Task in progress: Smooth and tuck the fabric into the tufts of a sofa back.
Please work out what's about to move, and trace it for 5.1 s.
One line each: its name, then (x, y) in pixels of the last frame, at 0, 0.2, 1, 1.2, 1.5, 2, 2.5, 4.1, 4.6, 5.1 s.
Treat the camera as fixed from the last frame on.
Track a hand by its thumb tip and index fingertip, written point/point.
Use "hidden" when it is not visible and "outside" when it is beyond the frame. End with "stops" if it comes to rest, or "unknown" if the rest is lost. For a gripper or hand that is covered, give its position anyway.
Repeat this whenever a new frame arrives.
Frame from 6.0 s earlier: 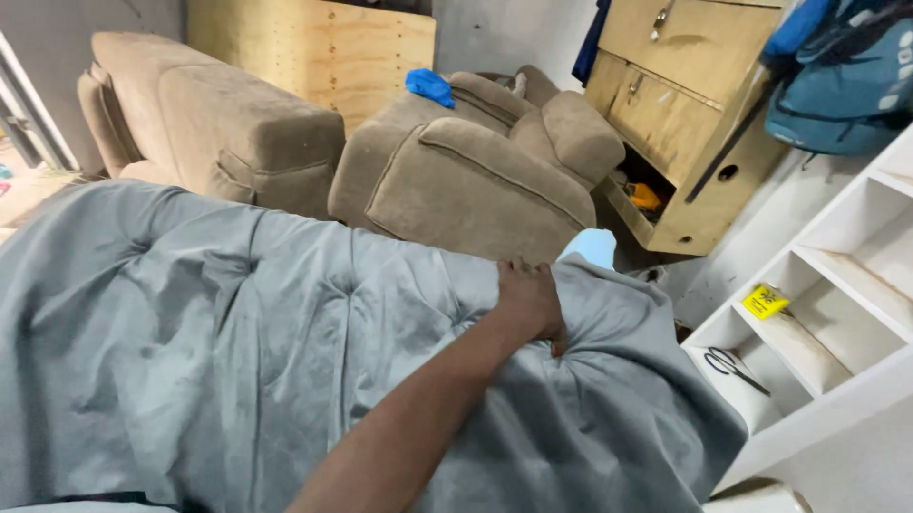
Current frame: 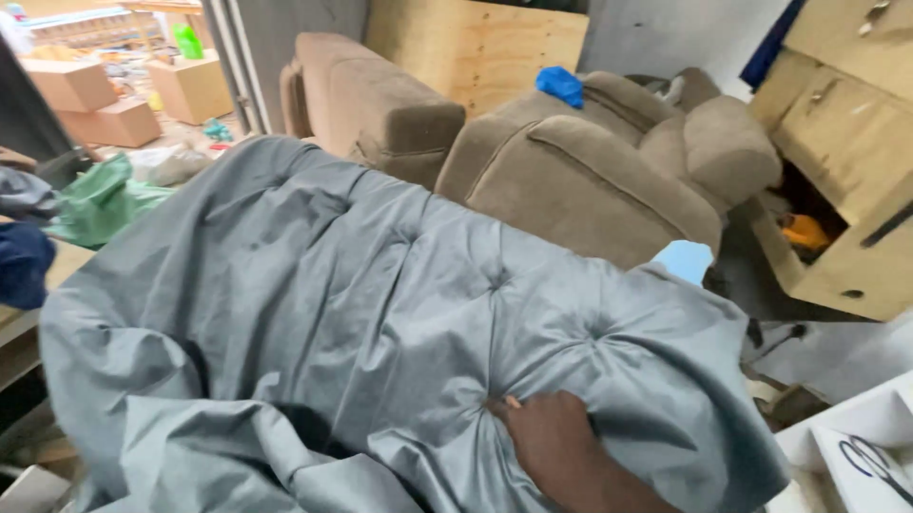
grey velvet upholstery fabric: (364, 335) (377, 324) (387, 320) (388, 321) (389, 321) (393, 317) (396, 310) (396, 330) stops
right hand: (519, 423)/(489, 402) (525, 425)/(509, 420) (582, 364)/(586, 369) (596, 344)/(588, 359) (605, 356)/(591, 358) (599, 345)/(600, 364) (589, 368)/(588, 339) unknown

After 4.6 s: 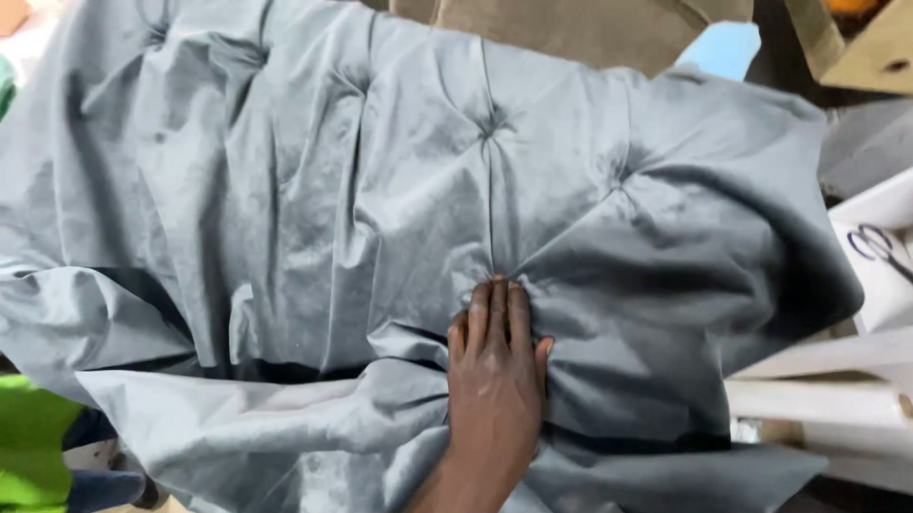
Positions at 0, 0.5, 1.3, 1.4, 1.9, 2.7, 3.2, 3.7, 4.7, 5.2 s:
grey velvet upholstery fabric: (354, 214) (348, 219) (341, 227) (340, 227) (344, 216) (348, 215) (350, 217) (350, 214) (346, 233) (349, 231)
left hand: (552, 334)/(514, 282) (550, 333)/(515, 283) (548, 341)/(513, 289) (549, 338)/(513, 291) (540, 308)/(514, 297) (529, 298)/(511, 280) (534, 294)/(511, 278) (531, 296)/(514, 280) (519, 286)/(513, 280) (518, 285)/(513, 283)

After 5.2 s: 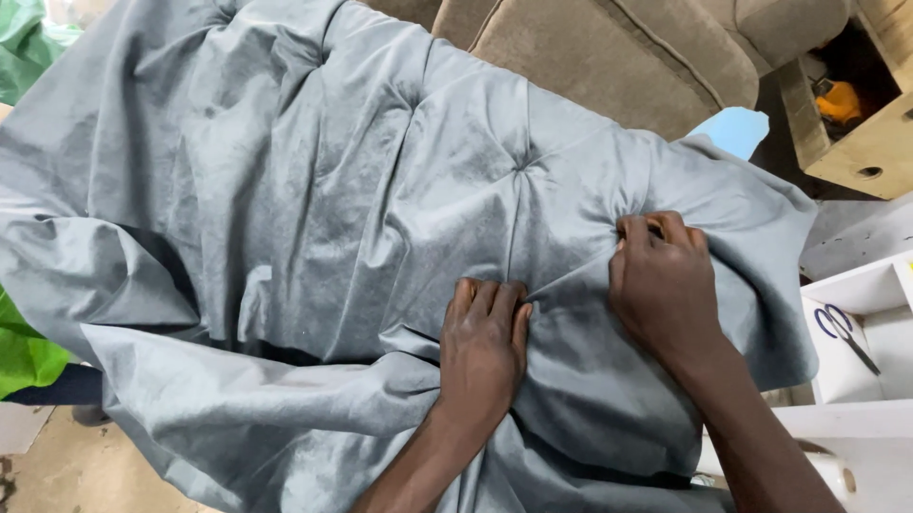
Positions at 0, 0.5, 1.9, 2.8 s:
right hand: (627, 249)/(624, 231) (623, 254)/(622, 227) (626, 254)/(623, 229) (690, 387)/(670, 346)

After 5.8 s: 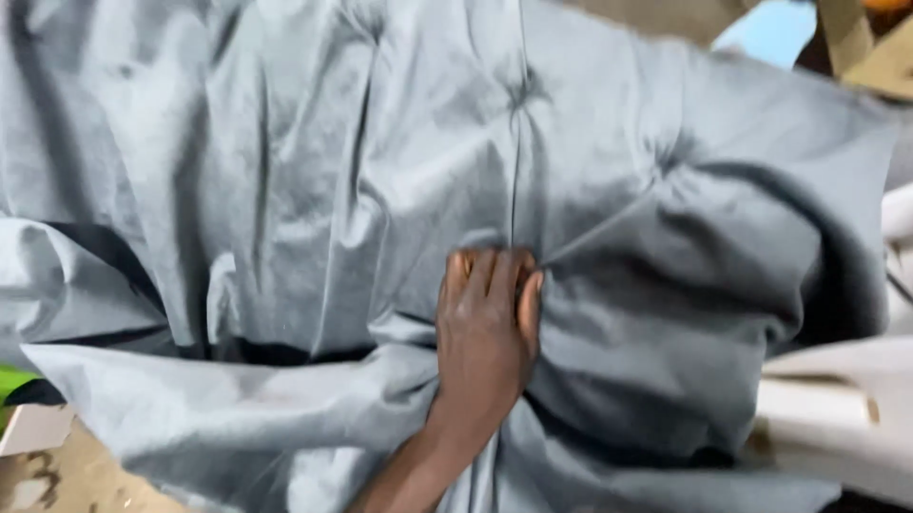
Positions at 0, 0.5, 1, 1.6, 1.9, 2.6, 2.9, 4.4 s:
left hand: (540, 270)/(532, 266) (539, 276)/(531, 275) (536, 275)/(528, 269) (535, 313)/(529, 280) (528, 281)/(526, 286) (534, 248)/(527, 269) (525, 276)/(516, 279) (607, 214)/(636, 182)

